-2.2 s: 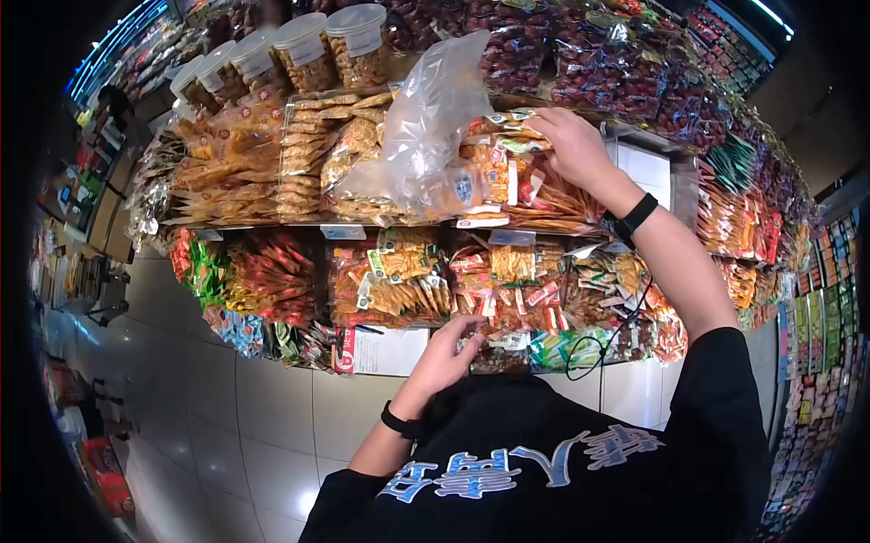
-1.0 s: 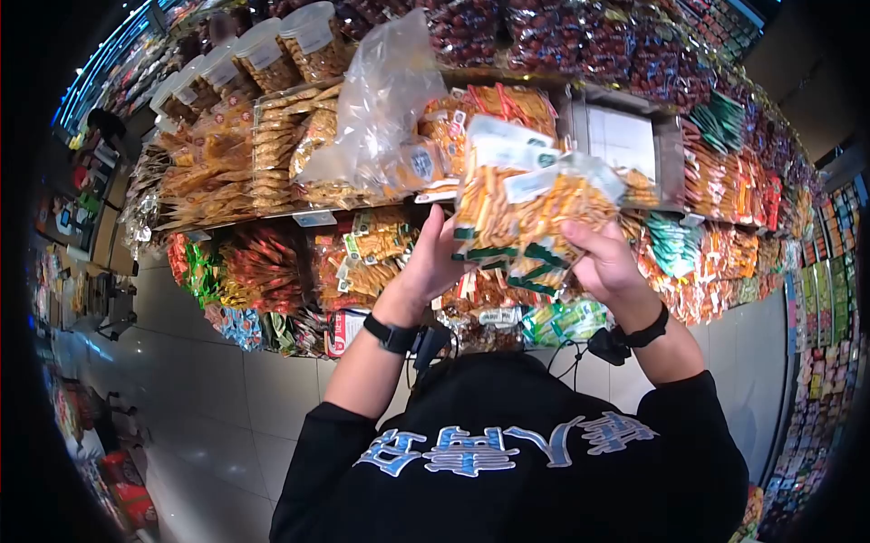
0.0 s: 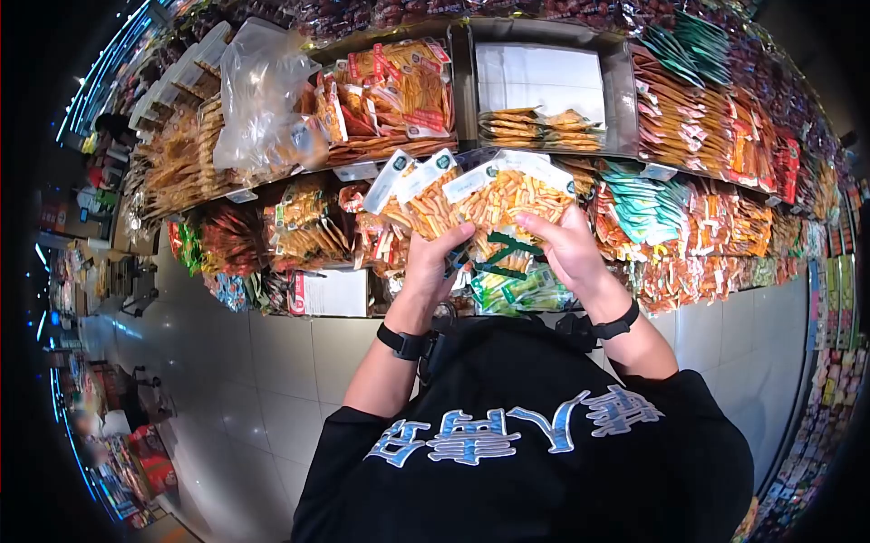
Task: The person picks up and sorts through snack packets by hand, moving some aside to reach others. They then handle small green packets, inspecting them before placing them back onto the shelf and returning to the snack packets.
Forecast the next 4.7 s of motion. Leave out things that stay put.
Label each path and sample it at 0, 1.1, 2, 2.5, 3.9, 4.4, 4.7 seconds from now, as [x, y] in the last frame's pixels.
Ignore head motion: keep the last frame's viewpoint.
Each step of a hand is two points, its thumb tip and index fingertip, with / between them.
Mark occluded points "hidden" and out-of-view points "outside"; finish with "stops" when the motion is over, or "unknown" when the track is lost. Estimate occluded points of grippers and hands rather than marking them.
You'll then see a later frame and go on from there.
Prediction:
yellow snack packets: [469, 206] [436, 161] [425, 167] [428, 166] [446, 165] [441, 164] [438, 165]
yellow snack packets: hidden [529, 151] [581, 76] [561, 104] [572, 95] stops
yellow snack packets: hidden hidden [474, 184] [477, 182] [516, 174] [501, 103] [504, 89]
left hand: [470, 224]/[463, 194] [482, 197]/[468, 173] [462, 197]/[444, 172] [464, 195]/[450, 171] [469, 181]/[470, 169] [462, 182]/[466, 169] [456, 182]/[460, 167]
right hand: [523, 217]/[516, 184] [529, 167]/[515, 139] [591, 84]/[591, 60] [558, 112]/[562, 82] [515, 156]/[510, 138] [512, 106]/[501, 79] [515, 87]/[508, 69]

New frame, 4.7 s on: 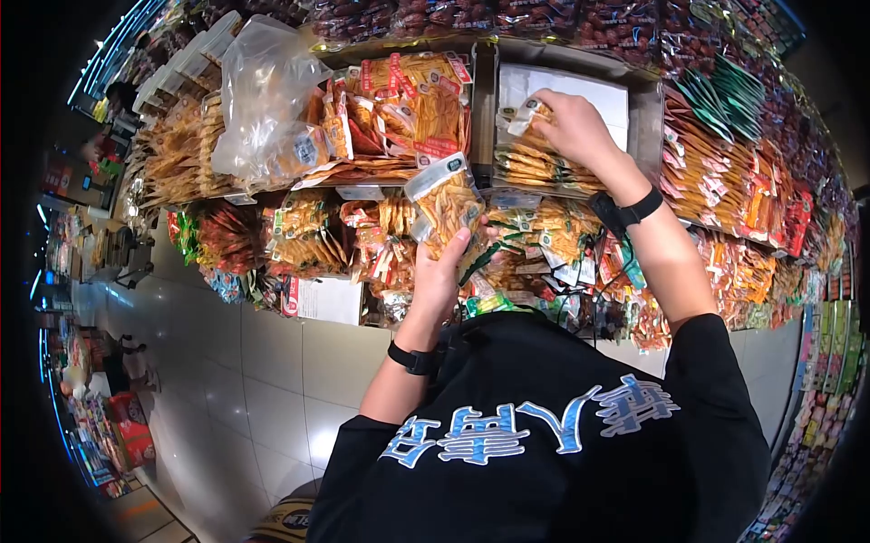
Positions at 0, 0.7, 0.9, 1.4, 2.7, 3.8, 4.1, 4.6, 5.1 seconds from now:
yellow snack packets: [447, 206] [450, 209] [454, 210] [461, 207] [521, 130] [533, 131] stops
yellow snack packets: [526, 122] [526, 134] [525, 142] [525, 142] hidden hidden hidden hidden hidden
left hand: [465, 229]/[470, 210] [468, 234]/[472, 214] [472, 235]/[476, 215] [478, 233]/[483, 214] [510, 213]/[495, 179] [488, 234]/[491, 221] [475, 254]/[477, 242] [426, 284]/[427, 276] [397, 314]/[400, 306]
right hand: [539, 123]/[534, 101] [516, 145]/[529, 88] [514, 170]/[521, 125] [571, 149]/[564, 142] [535, 135]/[524, 114] [550, 136]/[543, 121] [555, 130]/[552, 107] [539, 153]/[536, 130] [414, 272]/[417, 260]

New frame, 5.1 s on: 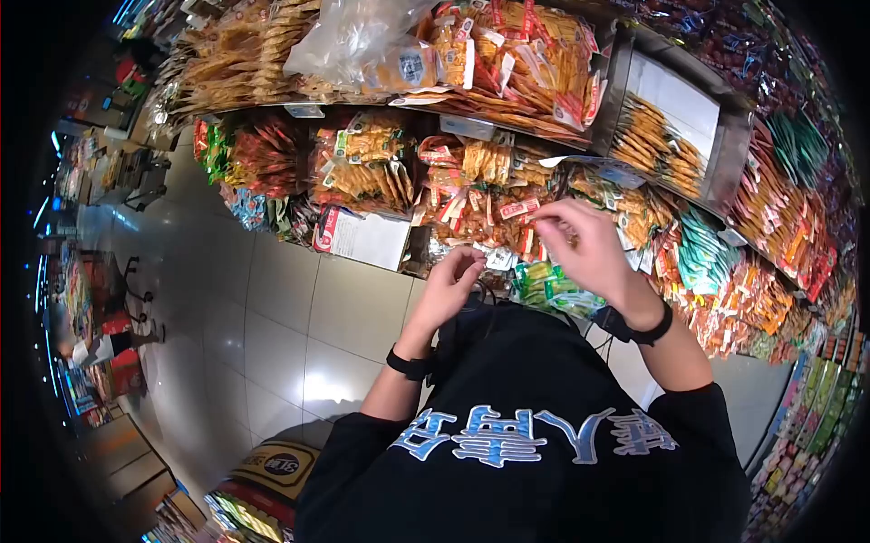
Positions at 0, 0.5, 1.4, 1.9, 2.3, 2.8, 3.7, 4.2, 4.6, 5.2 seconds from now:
yellow snack packets: [485, 162] [482, 155] [592, 216] [642, 94] stops
yellow snack packets: hidden hidden hidden hidden hidden [692, 158] [682, 150] [682, 145] [679, 149] [690, 72]
left hand: [478, 266]/[481, 259] [393, 263]/[398, 257] [486, 280]/[489, 272] [507, 291]/[506, 280] [517, 279]/[516, 268] [530, 281]/[529, 269] [527, 281]/[526, 271] [535, 264]/[533, 254] [540, 254]/[538, 245] [539, 252]/[537, 243]
right hand: [541, 225]/[542, 213] [465, 160]/[514, 147] [595, 252]/[612, 193] [658, 107]/[647, 77] [666, 79]/[657, 65] [690, 140]/[691, 112] [682, 179]/[679, 136] [687, 167]/[679, 130] [686, 165]/[687, 143] [707, 93]/[712, 69]

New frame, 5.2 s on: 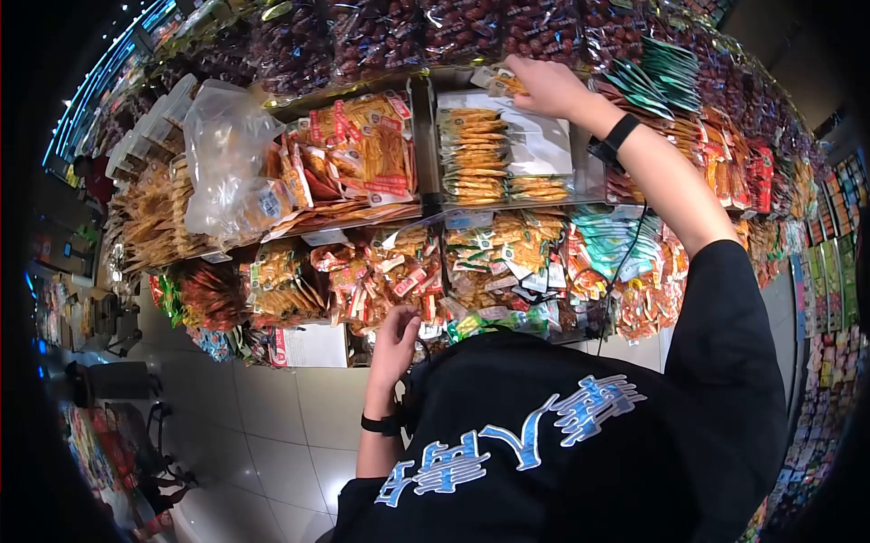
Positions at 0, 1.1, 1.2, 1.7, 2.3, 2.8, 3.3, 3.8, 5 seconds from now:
yellow snack packets: [500, 83] [471, 101] [471, 101] [471, 101] [471, 101] [471, 101] [471, 101] hidden hidden
yellow snack packets: [537, 185] [537, 185] [533, 182] [530, 184] [562, 144] [482, 67] [510, 78] [436, 149] [492, 61]
left hand: [417, 318]/[416, 311] [403, 322]/[403, 315] [407, 321]/[408, 314] [410, 321]/[411, 314] [419, 316]/[419, 308] [409, 314]/[408, 306] [406, 281]/[398, 262] [440, 165]/[405, 151] [494, 111]/[467, 79]
right hand: [519, 94]/[514, 67] [513, 153]/[517, 135] [538, 195]/[536, 168] [541, 194]/[535, 179] [571, 139]/[573, 127] [499, 63]/[494, 55] [513, 71]/[511, 61] [443, 151]/[444, 120] [516, 74]/[516, 41]

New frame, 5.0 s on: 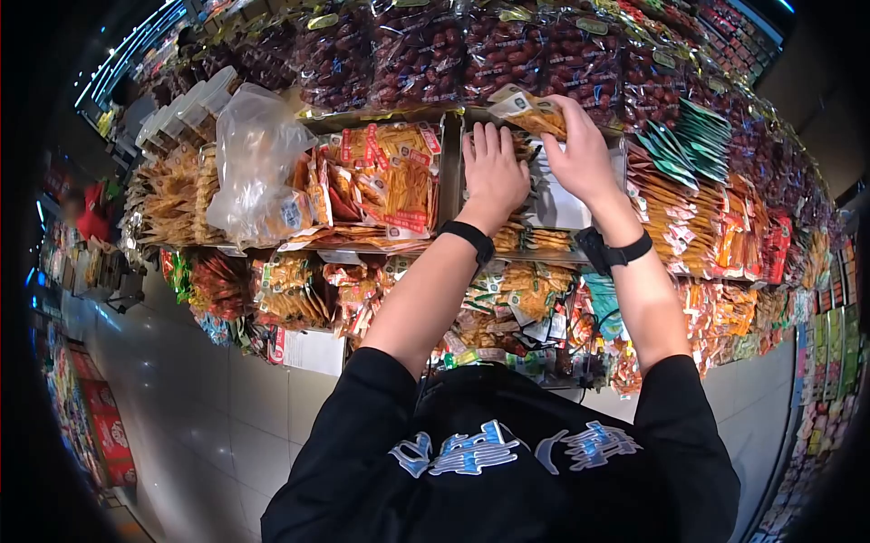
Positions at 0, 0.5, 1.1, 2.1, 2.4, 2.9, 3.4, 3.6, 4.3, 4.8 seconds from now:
yellow snack packets: [527, 113] [492, 132] stops
left hand: [523, 161]/[501, 124] [520, 185]/[499, 141] [499, 246]/[479, 198] [401, 368]/[393, 345] [411, 375]/[404, 353] [416, 383]/[408, 361] [419, 404]/[413, 381] [407, 418]/[399, 395] [359, 415]/[360, 394] [377, 416]/[381, 398]
right hand: [549, 131]/[554, 97] [510, 141]/[503, 116] [509, 135]/[524, 99] [522, 131]/[535, 123] [514, 124]/[522, 122] [502, 225]/[529, 194] [502, 215]/[517, 191] [498, 189]/[522, 179] [607, 294]/[603, 282] [681, 275]/[689, 260]

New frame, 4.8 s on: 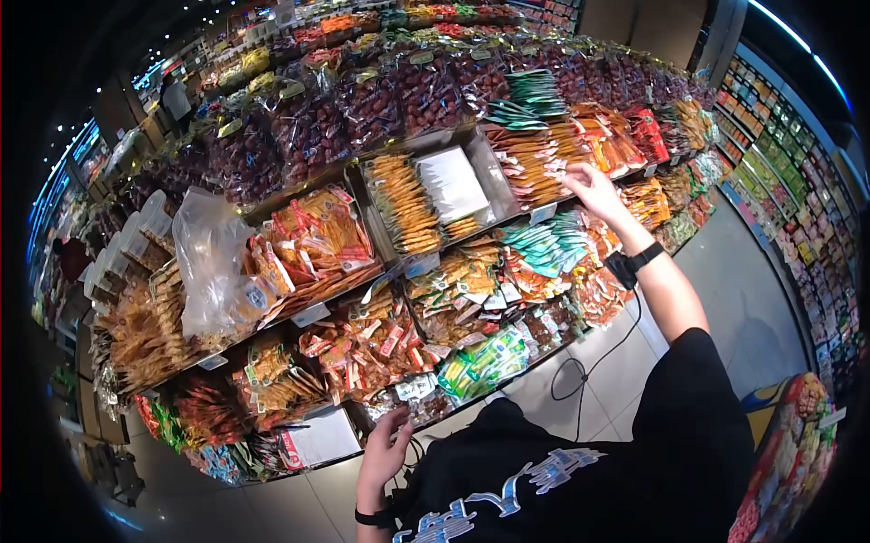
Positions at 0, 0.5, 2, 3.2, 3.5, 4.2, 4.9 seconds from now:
small green packets: [515, 117] [509, 115] [509, 103] [435, 295] [452, 288] [526, 249] [476, 193]
left hand: [410, 426]/[404, 412] [505, 385]/[492, 374] [485, 363]/[470, 353] [408, 289]/[441, 271] [429, 279]/[465, 265] [508, 256]/[528, 249] [481, 267]/[495, 266]
right hand: [562, 180]/[565, 170] [527, 133]/[509, 95] [519, 88]/[517, 83] [446, 344]/[428, 228] [479, 333]/[456, 220] [544, 238]/[529, 218] [492, 201]/[478, 169]

